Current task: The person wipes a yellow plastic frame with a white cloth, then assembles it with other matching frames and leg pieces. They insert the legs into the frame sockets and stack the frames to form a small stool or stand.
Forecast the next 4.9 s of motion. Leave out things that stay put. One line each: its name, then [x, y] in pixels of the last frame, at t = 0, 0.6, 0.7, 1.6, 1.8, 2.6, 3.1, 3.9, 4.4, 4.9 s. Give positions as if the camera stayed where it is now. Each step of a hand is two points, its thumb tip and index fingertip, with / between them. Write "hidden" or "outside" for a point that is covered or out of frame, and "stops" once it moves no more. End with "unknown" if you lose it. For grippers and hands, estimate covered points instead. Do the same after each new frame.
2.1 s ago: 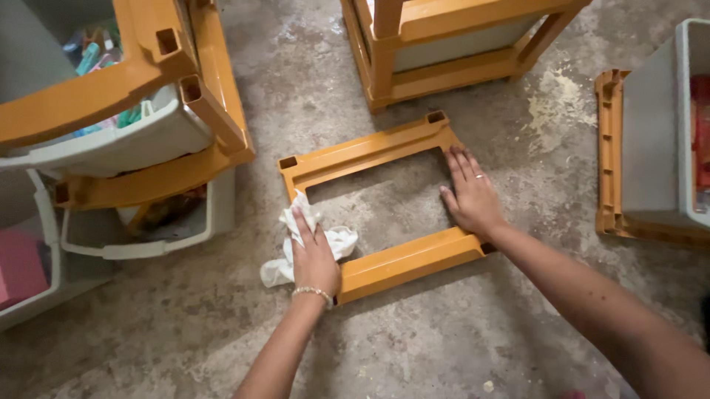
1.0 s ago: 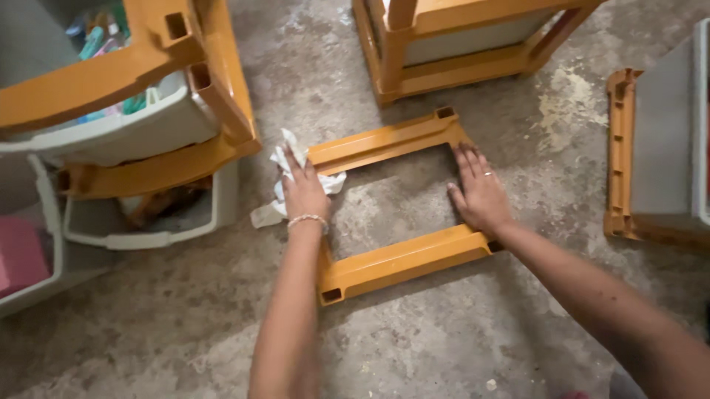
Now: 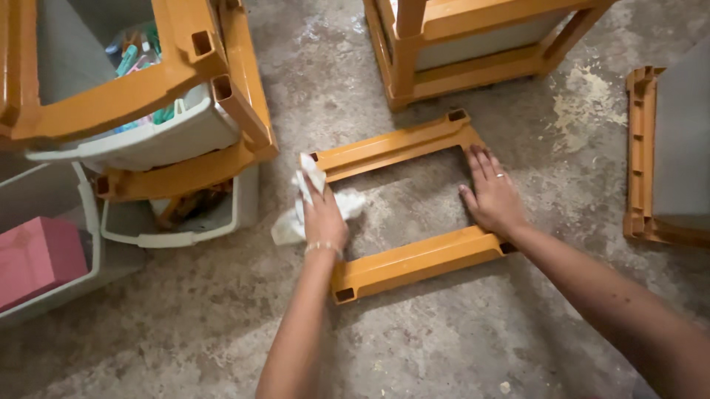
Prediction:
white cloth: [315, 204] [307, 185] [312, 193] [322, 226] [322, 231] [319, 232] [314, 210] [317, 218] [305, 187] [321, 235]
left hand: [331, 218]/[322, 182] [329, 193]/[316, 156] [330, 205]/[319, 168] [338, 238]/[332, 204] [340, 240]/[330, 206] [335, 239]/[329, 209] [331, 225]/[324, 192] [331, 233]/[326, 196] [330, 194]/[314, 162] [336, 245]/[329, 215]

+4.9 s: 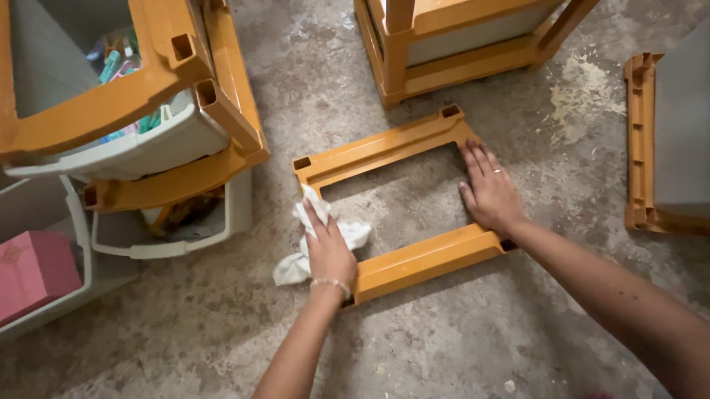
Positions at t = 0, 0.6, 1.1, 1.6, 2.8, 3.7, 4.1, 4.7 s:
white cloth: [318, 237] [318, 240] [301, 189] [316, 233] [302, 192] [435, 210] [489, 212] [480, 212]
left hand: [335, 246]/[326, 216] [336, 251]/[329, 218] [324, 197]/[307, 157] [334, 241]/[324, 211] [323, 199]/[307, 168] [438, 213]/[414, 177] [352, 236]/[319, 209] [342, 233]/[311, 210]
right hand: [462, 185]/[467, 145] [462, 185]/[468, 144] [460, 185]/[466, 145] [459, 185]/[467, 144] [459, 183]/[466, 143] [438, 200]/[418, 192] [484, 231]/[488, 208] [467, 224]/[462, 207]

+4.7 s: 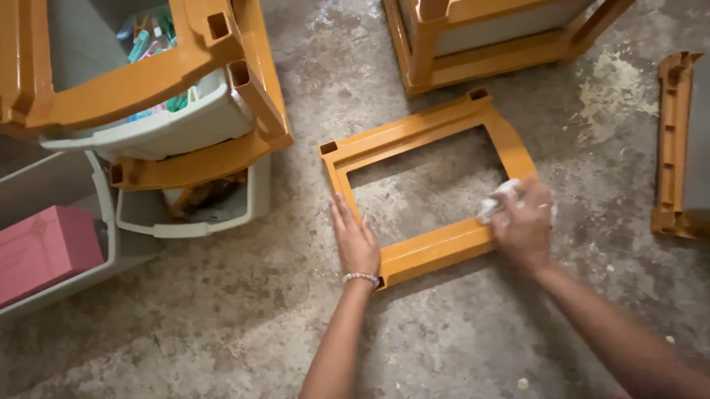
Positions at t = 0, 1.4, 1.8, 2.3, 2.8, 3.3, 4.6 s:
white cloth: [509, 202] [426, 243] [483, 226] [483, 223] [397, 254] [514, 214] [448, 232]
right hand: [494, 214]/[491, 196] [412, 250]/[412, 232] [473, 229]/[475, 214] [479, 224]/[476, 214] [384, 264]/[384, 247] [502, 216]/[507, 206] [438, 234]/[438, 221]

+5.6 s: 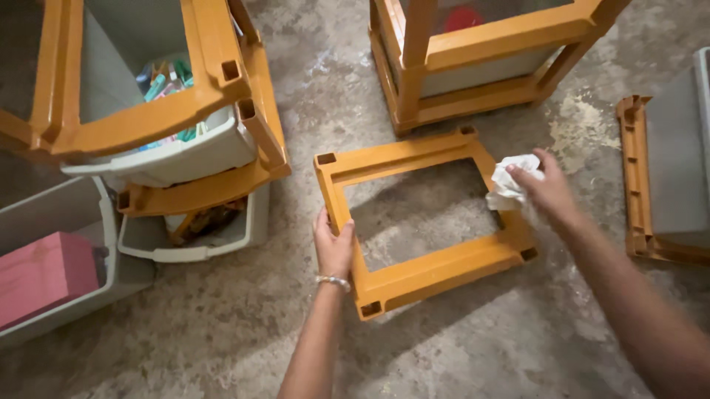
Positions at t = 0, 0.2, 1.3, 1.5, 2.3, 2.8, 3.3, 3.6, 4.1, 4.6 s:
yellow plastic rectangular frame: [422, 217] [431, 220] [453, 243] [448, 238] stops
white cloth: [513, 181] [539, 191] [584, 262] [584, 262] [384, 189] [373, 204] [357, 198] [432, 162] [452, 174] [462, 164]
left hand: [351, 221]/[334, 204] [356, 222]/[340, 196] [373, 271]/[377, 265] [368, 270]/[372, 261] [378, 237]/[360, 209] [375, 238]/[366, 215] [379, 236]/[363, 214] [372, 238]/[364, 209] stops
right hand: [512, 168]/[527, 155] [531, 163]/[517, 171] [556, 225]/[562, 230] [578, 250]/[573, 219] [396, 197]/[388, 179] [384, 196]/[374, 190] [364, 195]/[362, 186] [450, 172]/[446, 162] [468, 174]/[458, 167] [475, 170]/[472, 166]

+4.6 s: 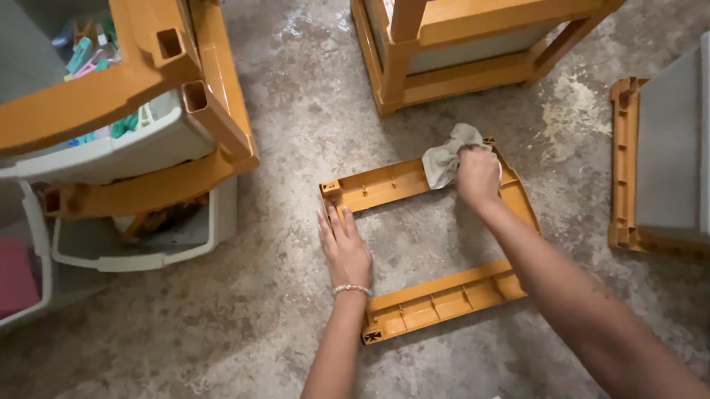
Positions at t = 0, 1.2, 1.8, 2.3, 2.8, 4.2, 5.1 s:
yellow plastic rectangular frame: [435, 238] [438, 239] [434, 236] [438, 234] [440, 232] [437, 225] [395, 226]
white cloth: [453, 156] [459, 167] [460, 167] [363, 203] [349, 212] [361, 259] [363, 300]
left hand: [354, 239]/[343, 207] [357, 239]/[347, 208] [357, 236]/[341, 210] [364, 235]/[329, 210] [364, 230]/[344, 209] [346, 214]/[326, 189] [324, 234]/[306, 210]
right hand: [466, 162]/[463, 157] [480, 165]/[483, 162] [476, 165]/[465, 162] [380, 197]/[375, 196] [369, 212]/[360, 199] [365, 285]/[351, 272] [383, 318]/[366, 312]

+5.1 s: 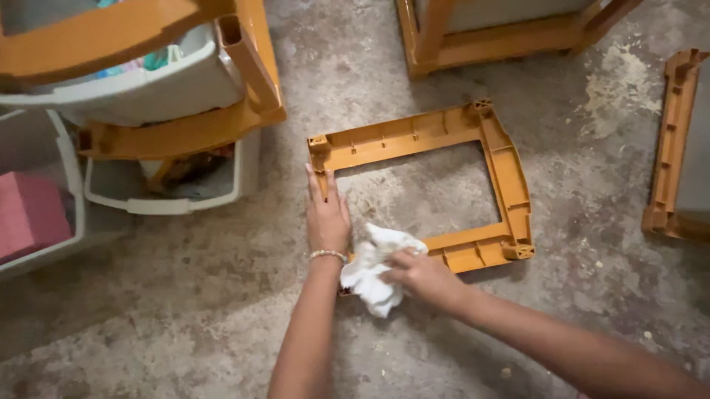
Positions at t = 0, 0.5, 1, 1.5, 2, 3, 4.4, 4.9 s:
yellow plastic rectangular frame: [417, 195] [424, 191] [421, 196] [418, 208] [417, 208] [421, 209] [414, 213] [414, 209]
white cloth: [379, 267] [457, 239] [492, 239] [534, 184] [499, 190] [506, 205] [458, 127] [372, 167]
left hand: [344, 199]/[328, 172] [340, 197]/[329, 172] [344, 199]/[331, 175] [364, 207]/[355, 177] [495, 278]/[465, 206] [478, 289]/[472, 217] [338, 221]/[307, 199] [337, 219]/[300, 195]
right hand: [399, 286]/[382, 279] [474, 248]/[468, 236] [509, 250]/[500, 242] [553, 195]/[531, 177] [505, 207]/[505, 192] [513, 222]/[517, 206] [465, 137]/[459, 122] [371, 185]/[364, 168]

